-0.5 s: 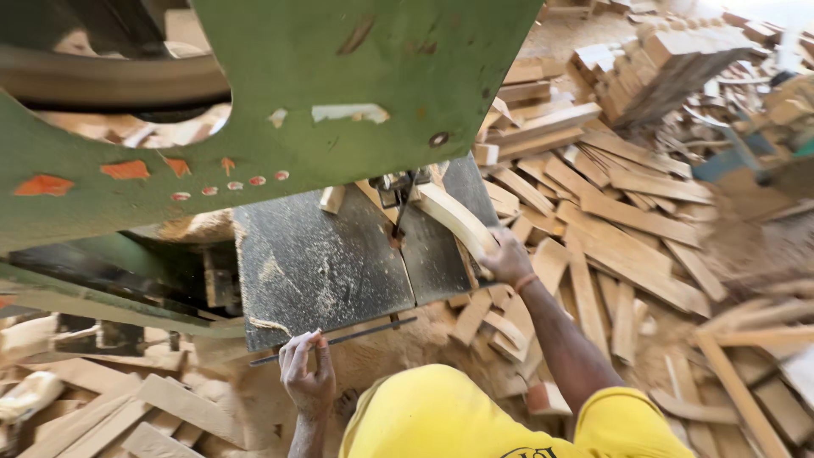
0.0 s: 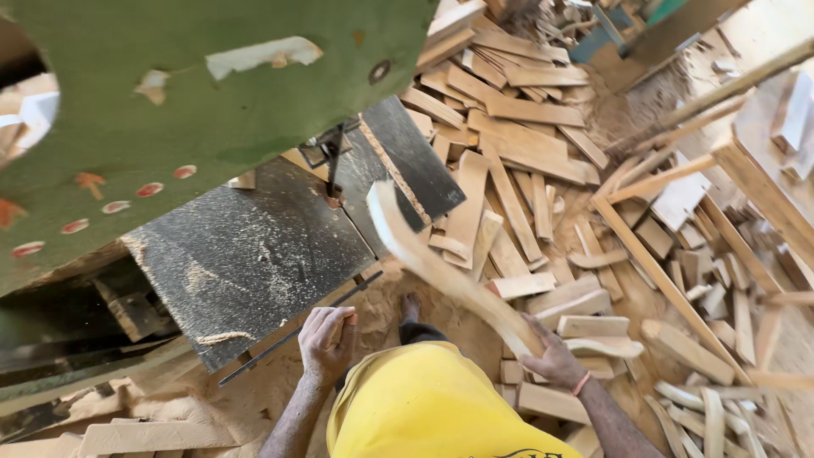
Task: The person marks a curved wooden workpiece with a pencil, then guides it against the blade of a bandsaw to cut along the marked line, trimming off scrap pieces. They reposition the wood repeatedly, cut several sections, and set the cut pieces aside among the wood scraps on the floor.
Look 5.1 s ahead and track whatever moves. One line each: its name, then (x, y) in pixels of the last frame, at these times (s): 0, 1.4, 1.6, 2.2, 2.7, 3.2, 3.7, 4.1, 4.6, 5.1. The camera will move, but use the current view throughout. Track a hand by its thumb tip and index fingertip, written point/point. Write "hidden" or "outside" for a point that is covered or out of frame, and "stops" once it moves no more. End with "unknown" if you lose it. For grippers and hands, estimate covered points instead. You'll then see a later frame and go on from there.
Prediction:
curved wooden workpiece: (445, 276) (412, 300) (421, 283) (420, 257) (421, 251) (420, 250) (416, 246) (418, 243) (417, 240) (419, 235)
left hand: (353, 313)/(351, 309) (340, 263)/(310, 244) (349, 250)/(319, 233) (338, 224)/(317, 212) (338, 220)/(317, 210) stops
right hand: (520, 356)/(519, 313) (501, 357)/(492, 317) (507, 332)/(502, 296) (505, 301)/(496, 269) (508, 292)/(496, 261) (508, 291)/(496, 259) (507, 285)/(493, 254) (510, 274)/(494, 247) (509, 270)/(493, 243) (510, 262)/(494, 237)

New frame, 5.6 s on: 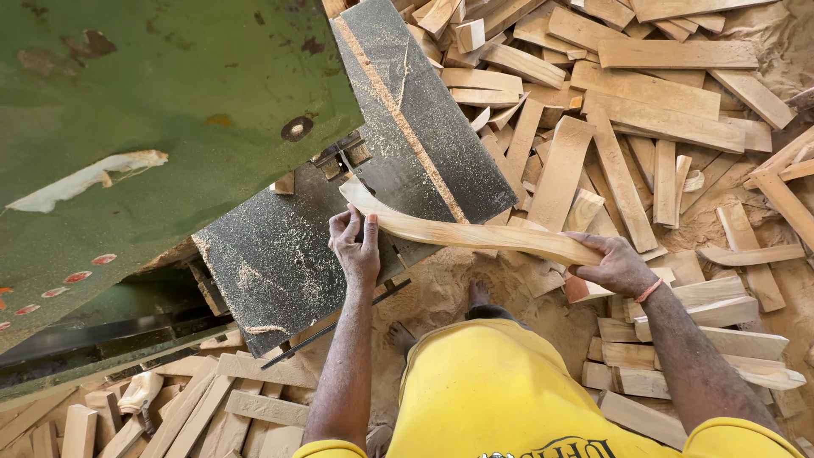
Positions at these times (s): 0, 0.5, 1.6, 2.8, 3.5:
curved wooden workpiece: (463, 235) (460, 233) (452, 235) (440, 239) (425, 307)
left hand: (375, 216)/(357, 206) (370, 212)/(355, 202) (361, 210)/(347, 198) (344, 204)/(332, 189) (349, 287)/(325, 271)
right hand: (576, 273)/(561, 239) (573, 272)/(557, 238) (559, 278)/(549, 242) (538, 292)/(530, 256) (548, 363)/(539, 330)

